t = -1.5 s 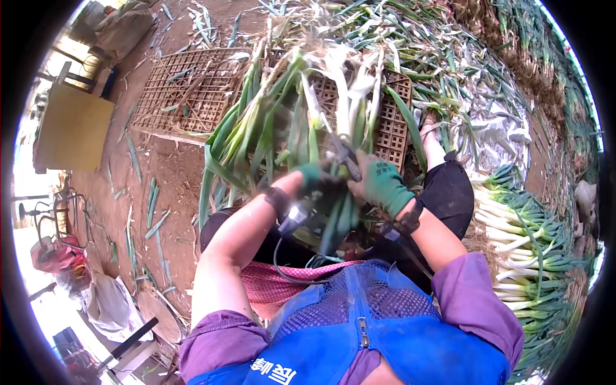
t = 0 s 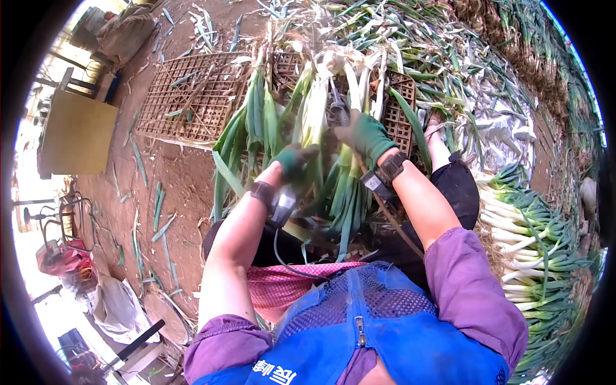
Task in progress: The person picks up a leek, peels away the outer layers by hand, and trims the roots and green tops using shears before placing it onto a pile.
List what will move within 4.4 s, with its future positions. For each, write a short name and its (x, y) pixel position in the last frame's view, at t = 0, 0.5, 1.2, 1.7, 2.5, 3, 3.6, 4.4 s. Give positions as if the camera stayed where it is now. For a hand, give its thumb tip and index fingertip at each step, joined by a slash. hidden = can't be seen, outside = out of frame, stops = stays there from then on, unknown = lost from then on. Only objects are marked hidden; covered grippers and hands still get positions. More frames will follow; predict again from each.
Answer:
grey air-gun tool with hose: (340, 109) (345, 102) (334, 165) (359, 168) (348, 166) (333, 116) (331, 123) (329, 130)
leek with pale green leaves: (313, 130) (326, 130) (335, 140) (335, 140) hidden hidden hidden hidden
leek with long blue-green leaves: (255, 106) (255, 106) (258, 102) (305, 150) (320, 153) (324, 148) (326, 148) (315, 150)
left hand: (317, 155)/(315, 152) (331, 164)/(327, 173) (268, 123)/(254, 122) (313, 179)/(319, 169) (327, 170)/(322, 165) (334, 171)/(320, 166) (337, 171)/(325, 170) (285, 128)/(266, 126)
right hand: (339, 131)/(350, 125) (341, 121)/(353, 118) (339, 188)/(349, 170) (357, 191)/(361, 173) (349, 191)/(356, 178) (337, 135)/(342, 126) (337, 139)/(339, 126) (338, 149)/(331, 128)

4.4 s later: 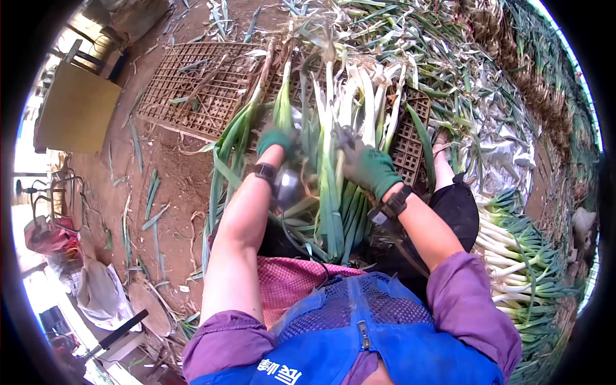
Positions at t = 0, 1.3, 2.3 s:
grey air-gun tool with hose: (345, 141) (327, 105) (345, 176)
leek with green leaves: (283, 112) (311, 142) (314, 148)
left hand: (297, 132)/(276, 127) (340, 199)/(327, 194) (296, 179)/(312, 171)
right hand: (352, 162)/(345, 139) (332, 125)/(340, 121) (348, 204)/(356, 187)

